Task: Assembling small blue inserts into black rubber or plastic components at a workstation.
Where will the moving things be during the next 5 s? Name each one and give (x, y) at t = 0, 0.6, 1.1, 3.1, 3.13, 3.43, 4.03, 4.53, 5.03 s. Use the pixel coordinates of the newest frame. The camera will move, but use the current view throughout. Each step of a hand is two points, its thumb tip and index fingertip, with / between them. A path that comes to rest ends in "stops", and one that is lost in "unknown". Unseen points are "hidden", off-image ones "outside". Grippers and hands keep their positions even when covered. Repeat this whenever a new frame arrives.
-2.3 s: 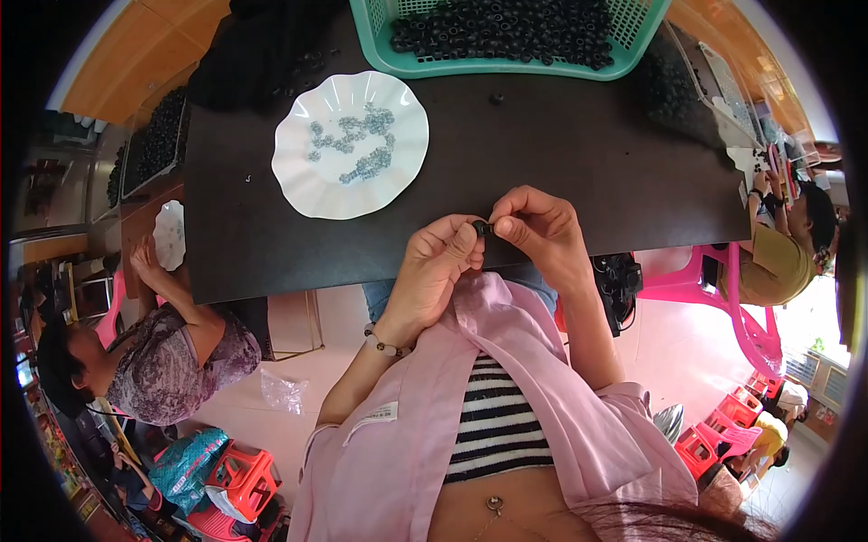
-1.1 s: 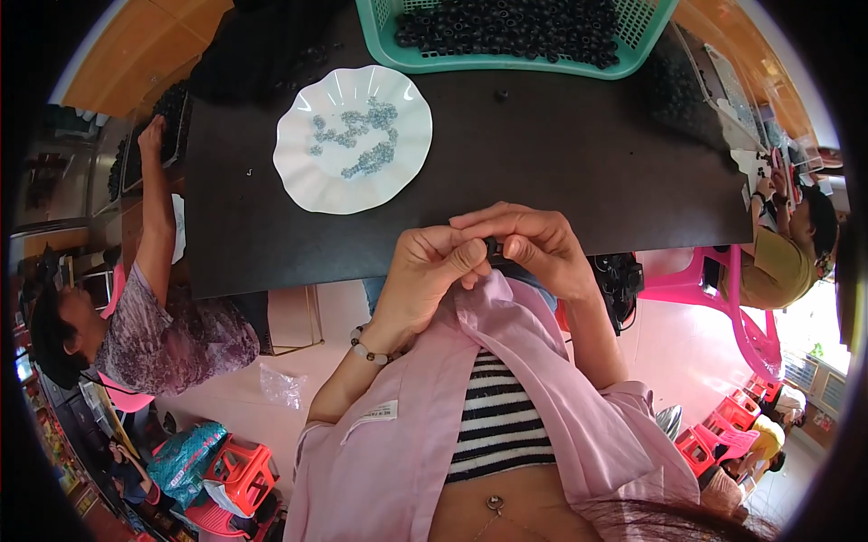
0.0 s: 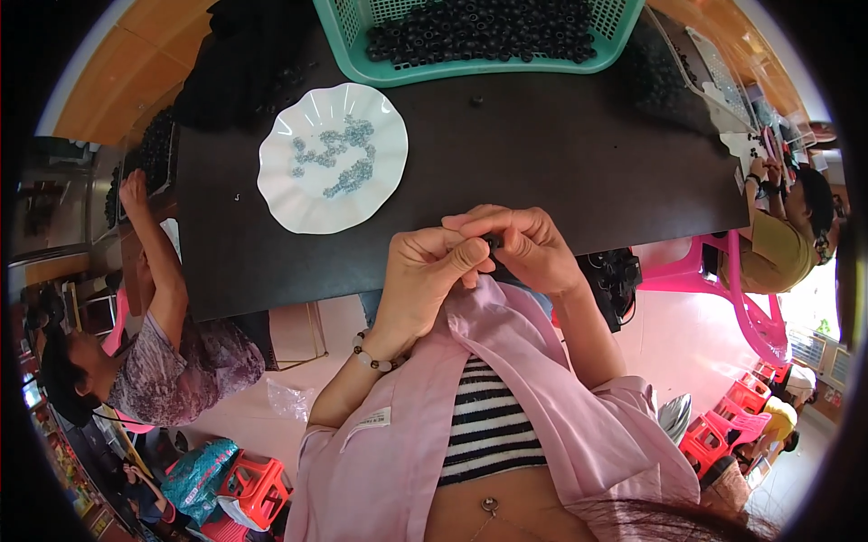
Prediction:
black ring-shaped component: (492, 243) (482, 247) (477, 213) hidden hidden hidden hidden hidden hidden
left hand: (481, 244)/(487, 252) (476, 247)/(481, 252) (454, 208)/(473, 225) (430, 207)/(446, 199) (429, 208)/(444, 199) (426, 207)/(443, 198) (433, 210)/(451, 202) stops
right hand: (512, 239)/(466, 232) (499, 239)/(464, 234) (490, 217)/(459, 208) (520, 146)/(520, 139) (520, 148)/(520, 141) (507, 157)/(504, 144) (496, 160)/(491, 149) (507, 81)/(503, 68) (492, 11)/outside

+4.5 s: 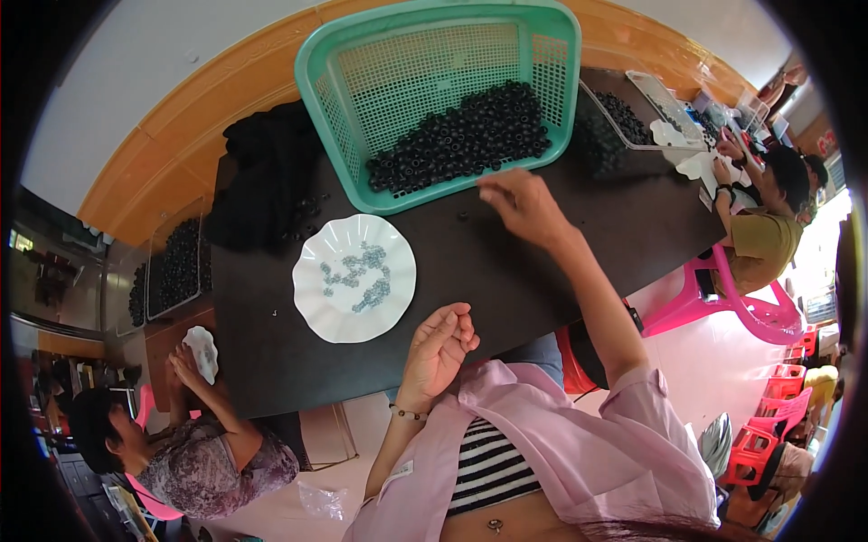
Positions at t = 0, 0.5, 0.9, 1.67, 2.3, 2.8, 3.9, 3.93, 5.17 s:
black ring-shaped component: hidden hidden hidden hidden (476, 282) (471, 307) (463, 311) (462, 311) (453, 318)
left hand: (447, 315)/(465, 306) (447, 316)/(463, 307) (446, 315)/(463, 306) (446, 316)/(462, 305) (441, 298)/(467, 288) (454, 308)/(475, 304) (449, 310)/(460, 319) (450, 310)/(461, 318) (440, 318)/(460, 317)
right hand: (489, 194)/(484, 183) (466, 126)/(458, 110) (457, 130)/(456, 115) (452, 128)/(449, 118) (482, 286)/(481, 270) (477, 315)/(481, 297) (473, 316)/(469, 302) (473, 316)/(469, 302) (414, 179)/(403, 173)

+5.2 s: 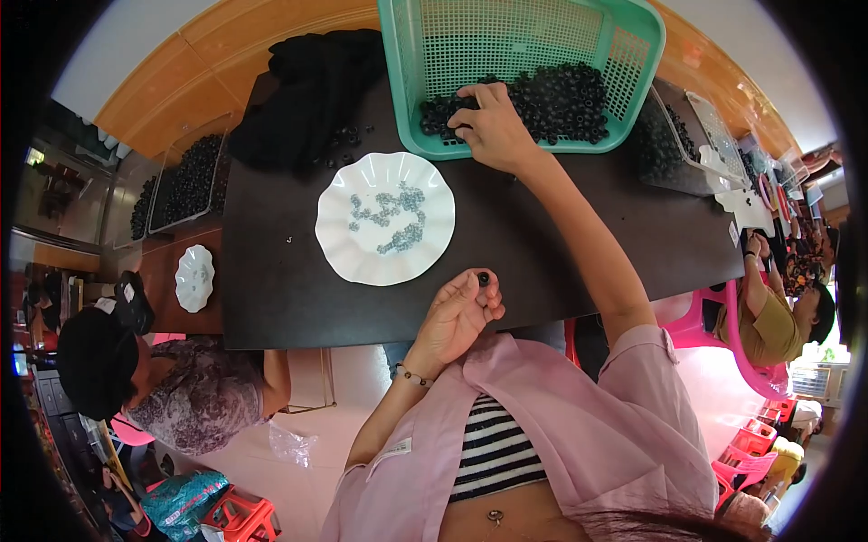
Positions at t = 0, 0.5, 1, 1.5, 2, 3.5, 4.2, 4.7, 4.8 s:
black ring-shaped component: hidden hidden hidden hidden hidden (529, 231) (531, 242) (510, 244) (510, 243)
right hand: (466, 130)/(456, 121) (470, 134)/(459, 125) (462, 136)/(452, 122) (463, 124)/(449, 113) (452, 119)/(441, 112) (537, 229)/(523, 220) (539, 238)/(529, 234) (520, 248)/(516, 239) (519, 247)/(512, 238)

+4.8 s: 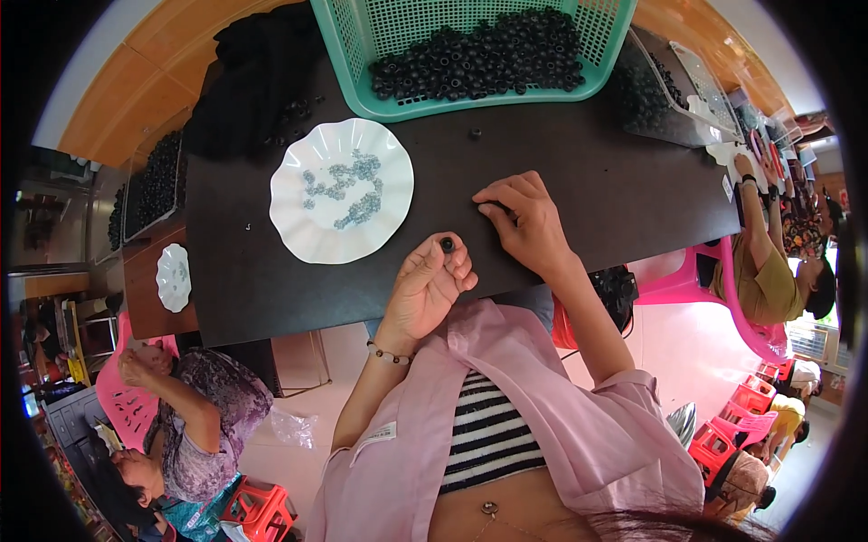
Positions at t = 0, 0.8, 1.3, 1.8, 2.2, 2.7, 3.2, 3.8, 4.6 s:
black ring-shaped component: (481, 204) (481, 194) stops
handful of black components: (507, 211) (494, 150) (496, 145) stops
right hand: (493, 208)/(484, 199) (485, 149)/(475, 137) (429, 87)/(413, 82) (465, 78)/(455, 70) (485, 79)/(478, 69) (541, 147)/(537, 131) (530, 130)/(524, 120) (435, 93)/(418, 86) (407, 89)/(397, 77)

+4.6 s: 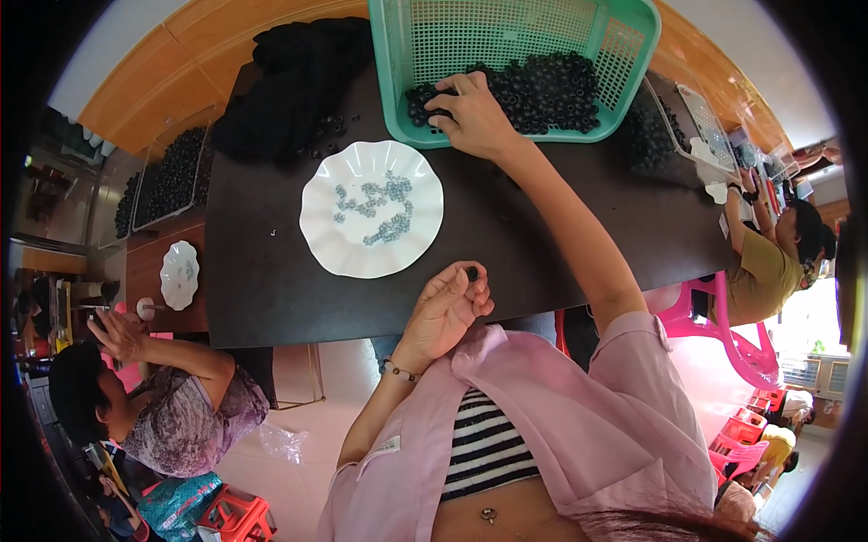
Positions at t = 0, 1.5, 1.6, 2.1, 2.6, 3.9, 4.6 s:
black ring-shaped component: (472, 274) (477, 274) (479, 275) (488, 285) (489, 283) (454, 274) (442, 231)
small clump of translucent blue inserts: hidden hidden hidden hidden hidden (444, 199) (458, 220)
left hand: (458, 271)/(480, 274) (463, 272)/(485, 271) (464, 273)/(485, 271) (472, 280)/(494, 283) (474, 278)/(497, 284) (442, 270)/(458, 266) (459, 229)/(452, 221)
right hand: (441, 119)/(433, 106) (413, 182)/(400, 177) (401, 179)/(388, 175) (369, 187)/(358, 190) (385, 202)/(372, 196) (448, 198)/(440, 195) (470, 217)/(464, 213)

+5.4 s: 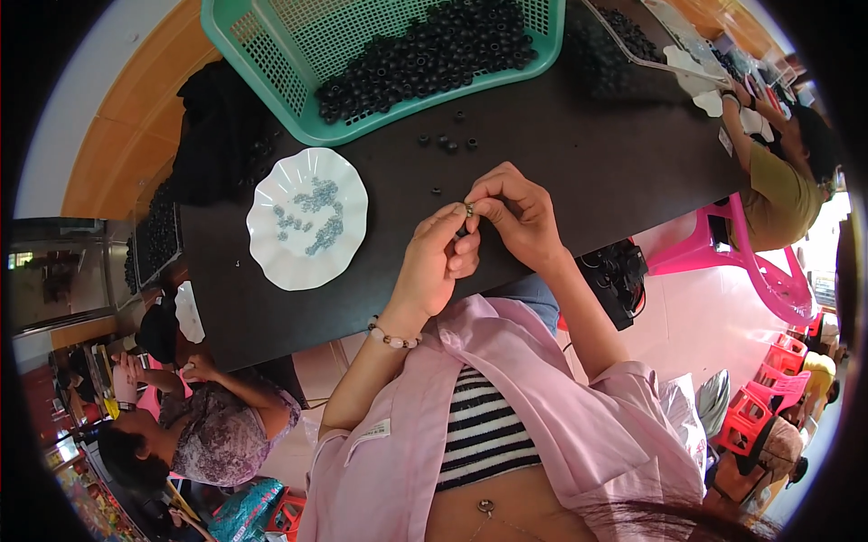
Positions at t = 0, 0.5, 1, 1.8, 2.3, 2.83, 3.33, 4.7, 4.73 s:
small clump of translucent blue inserts: (469, 209) (470, 203) (474, 207) (469, 208) (476, 191) (468, 174) stops
small translucent blue insert: hidden hidden hidden hidden (477, 209) (458, 209) (474, 218) (475, 239) (475, 239)
left hand: (458, 206)/(467, 229) (457, 206)/(471, 228) (471, 211)/(468, 218) (461, 210)/(465, 228) (468, 210)/(468, 229) (450, 209)/(463, 228) (468, 214)/(477, 241) (463, 238)/(476, 224) (463, 238)/(475, 225)
right hand: (476, 204)/(476, 202) (480, 195)/(477, 203) (480, 203)/(481, 212) (476, 205)/(475, 210) (487, 193)/(481, 194) (498, 177)/(492, 164) (484, 223)/(481, 212) (489, 246)/(489, 237) (488, 245)/(488, 238)

